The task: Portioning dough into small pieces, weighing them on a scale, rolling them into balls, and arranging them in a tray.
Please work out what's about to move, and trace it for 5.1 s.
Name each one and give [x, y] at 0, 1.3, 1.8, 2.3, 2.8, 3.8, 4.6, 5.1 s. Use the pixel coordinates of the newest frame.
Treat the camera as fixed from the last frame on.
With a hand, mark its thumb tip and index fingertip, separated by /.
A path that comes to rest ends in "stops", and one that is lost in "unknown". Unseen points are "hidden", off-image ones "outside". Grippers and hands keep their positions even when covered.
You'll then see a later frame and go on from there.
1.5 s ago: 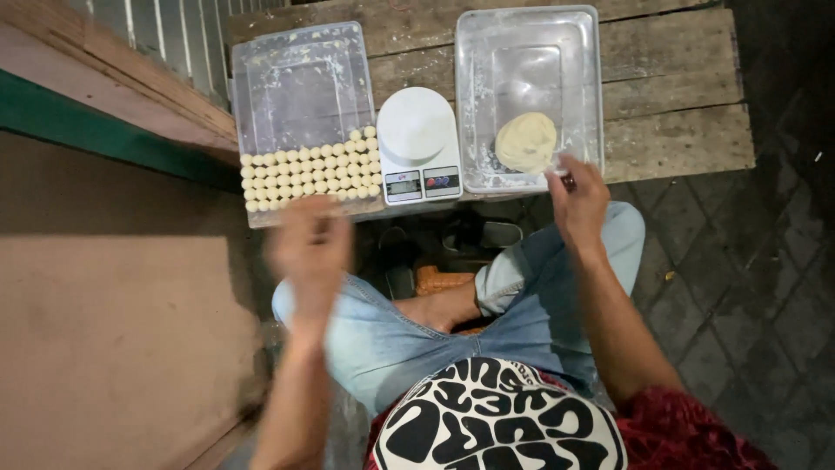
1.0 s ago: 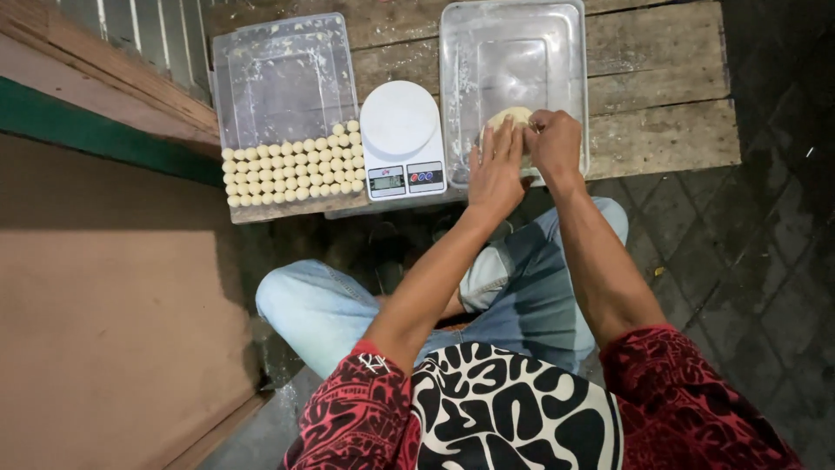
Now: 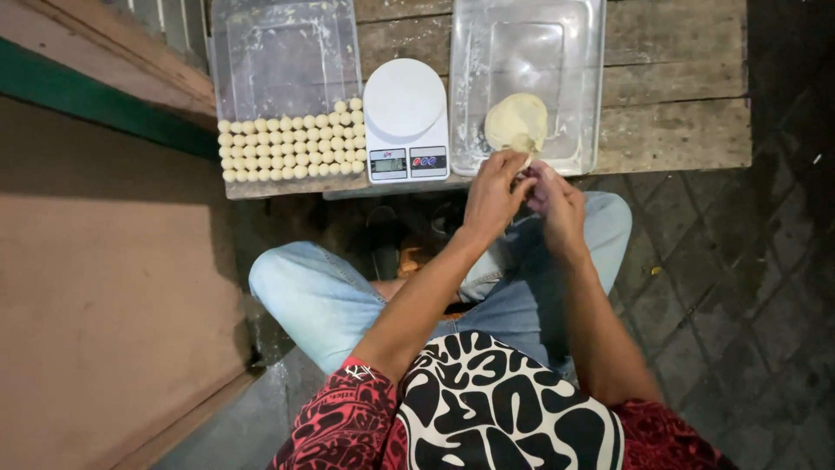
small dough piece: [528, 162] [404, 101] [404, 101] [423, 90] [468, 247] [447, 260] hidden hidden
left hand: [533, 184]/[523, 156] [462, 257]/[456, 255] [433, 204]/[429, 205] [425, 99]/[418, 90] [469, 255]/[467, 241] [440, 257]/[446, 254] [444, 264]/[453, 245] [447, 238]/[473, 227]
right hand: [550, 171]/[543, 160] [497, 206]/[500, 196] [495, 206]/[496, 199] [490, 211]/[491, 201] [475, 250]/[480, 239] [454, 265]/[459, 254] [426, 271]/[437, 234] [431, 269]/[425, 206]

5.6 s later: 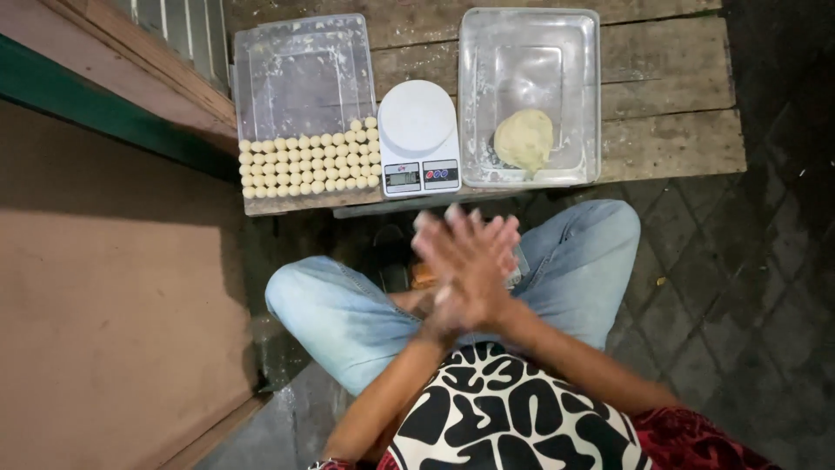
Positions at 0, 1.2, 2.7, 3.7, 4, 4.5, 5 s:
left hand: [439, 217]/[444, 189] [406, 208]/[418, 207] [354, 123]/[356, 118] [426, 171]/[423, 147] [513, 205]/[512, 181] [509, 179]/[525, 160] [515, 171]/[542, 149]
right hand: [432, 294]/[416, 237] [511, 195]/[530, 158] [581, 203]/[583, 196] [570, 190]/[581, 179] [530, 169]/[558, 146] [536, 161]/[547, 155] [540, 162]/[549, 156]

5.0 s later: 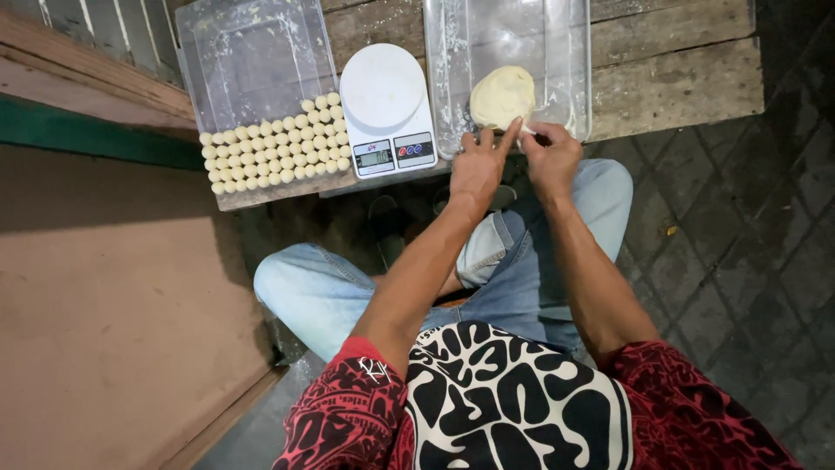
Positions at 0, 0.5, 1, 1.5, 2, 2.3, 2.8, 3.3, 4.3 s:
small dough piece: hidden [536, 132] [504, 157] [407, 113] [379, 95] [379, 95] [379, 95] [379, 95] [433, 224]
left hand: [495, 143]/[521, 117] [494, 145]/[517, 111] [500, 176]/[498, 148] [418, 118]/[408, 116] [387, 113]/[363, 89] [450, 249]/[447, 245] [445, 236]/[449, 232] [409, 142]/[391, 126] [442, 230]/[432, 215]
right hand: [521, 131]/[530, 123] [542, 137]/[553, 128] [509, 162]/[515, 146] [535, 150]/[527, 134] [520, 155]/[515, 142] [499, 165]/[504, 162] [470, 206]/[467, 205] [459, 218]/[448, 208] [444, 226]/[444, 215]

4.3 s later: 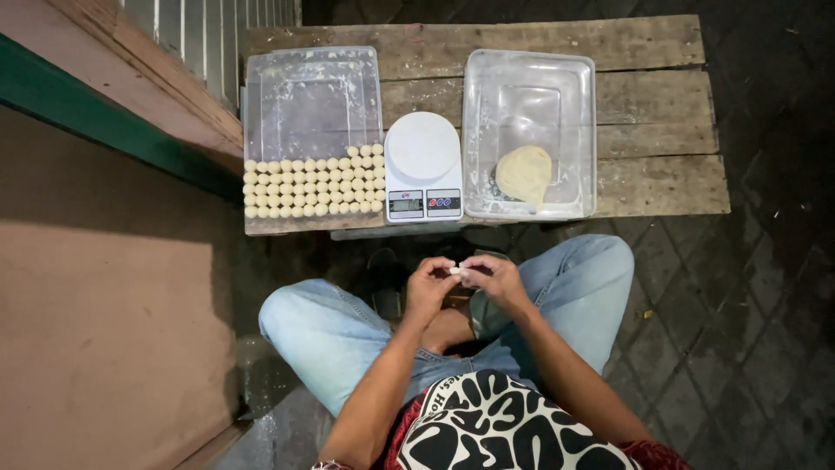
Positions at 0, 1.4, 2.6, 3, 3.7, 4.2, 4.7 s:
small dough piece: [457, 270] [456, 263] hidden hidden [358, 188] [340, 154] [347, 155]
left hand: [460, 279]/[452, 264] [450, 255]/[454, 261] [459, 275]/[470, 263] [454, 264]/[478, 252] [366, 196]/[363, 186] [341, 154]/[340, 148] [346, 158]/[350, 146]
right hand: [463, 275]/[464, 265] [456, 272]/[460, 264] [442, 292]/[436, 234] [443, 310]/[441, 244] [582, 244]/[606, 224] [583, 238]/[596, 222] [585, 237]/[594, 224]

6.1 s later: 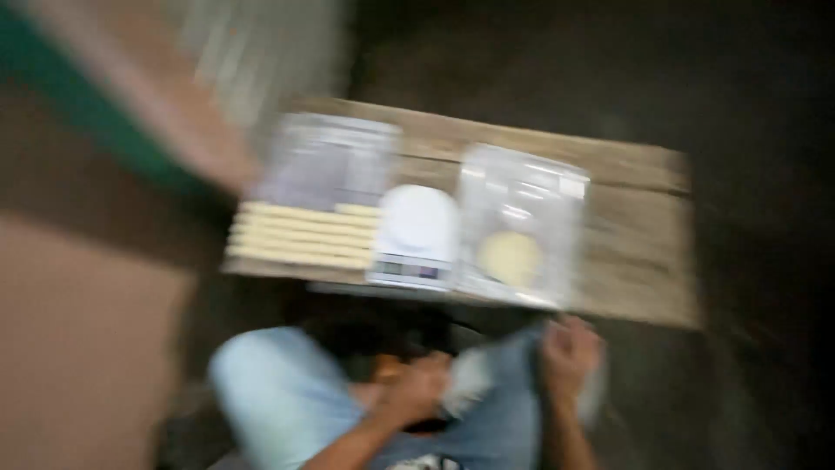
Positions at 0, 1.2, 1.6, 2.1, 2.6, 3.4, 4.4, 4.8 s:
large dough lump: [509, 258] [509, 258] [530, 192] [519, 164] [505, 150] [510, 194] [491, 140] [495, 145]
left hand: [454, 392]/[456, 379] [485, 338]/[476, 322] [510, 275]/[509, 256] [518, 259]/[506, 249] [518, 251]/[502, 248] [503, 258]/[500, 241] [518, 249]/[506, 246] [517, 247]/[506, 245]
right hand: [569, 337]/[574, 325] [506, 234]/[542, 194] [480, 226]/[498, 185] [481, 190]/[502, 176] [488, 143]/[510, 144] [488, 231]/[505, 197] [459, 163]/[478, 131] [464, 135]/[484, 135]

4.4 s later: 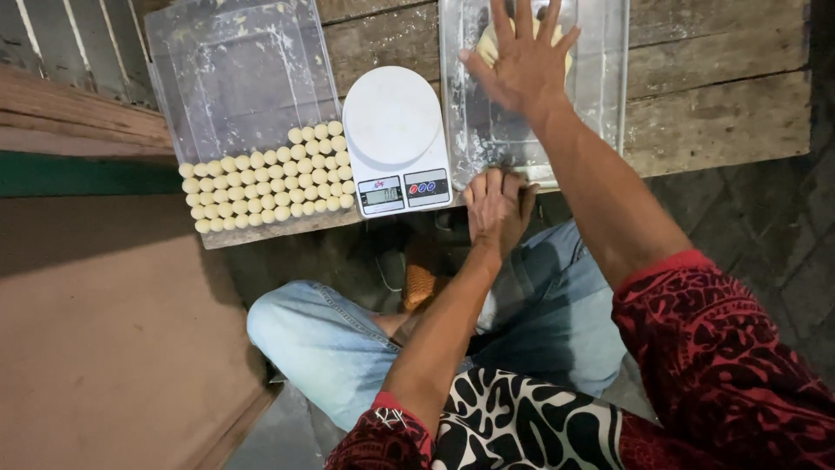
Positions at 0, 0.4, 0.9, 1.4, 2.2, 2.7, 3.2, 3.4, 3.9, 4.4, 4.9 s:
large dough lump: [519, 46] [523, 50] [527, 73] [528, 124] [522, 117] [528, 121] [496, 133] [488, 139] [492, 131] [495, 83] [507, 117]
left hand: [534, 187]/[520, 182] [534, 186]/[519, 182] [531, 194]/[519, 185] [513, 202]/[511, 182] [526, 203]/[514, 185] [512, 202]/[511, 185] [513, 197]/[514, 179] [513, 205]/[513, 190] [523, 216]/[522, 191] [517, 201]/[518, 195] [521, 209]/[522, 190]
right hand: [463, 54]/outside [472, 2]/outside [469, 70]/[517, 13] [475, 177]/[519, 119] [516, 122]/[521, 87] [547, 125]/[565, 84] [478, 171]/[466, 150] [467, 154]/[482, 117] [448, 135]/[480, 84] [468, 19]/outside [450, 103]/[473, 54]

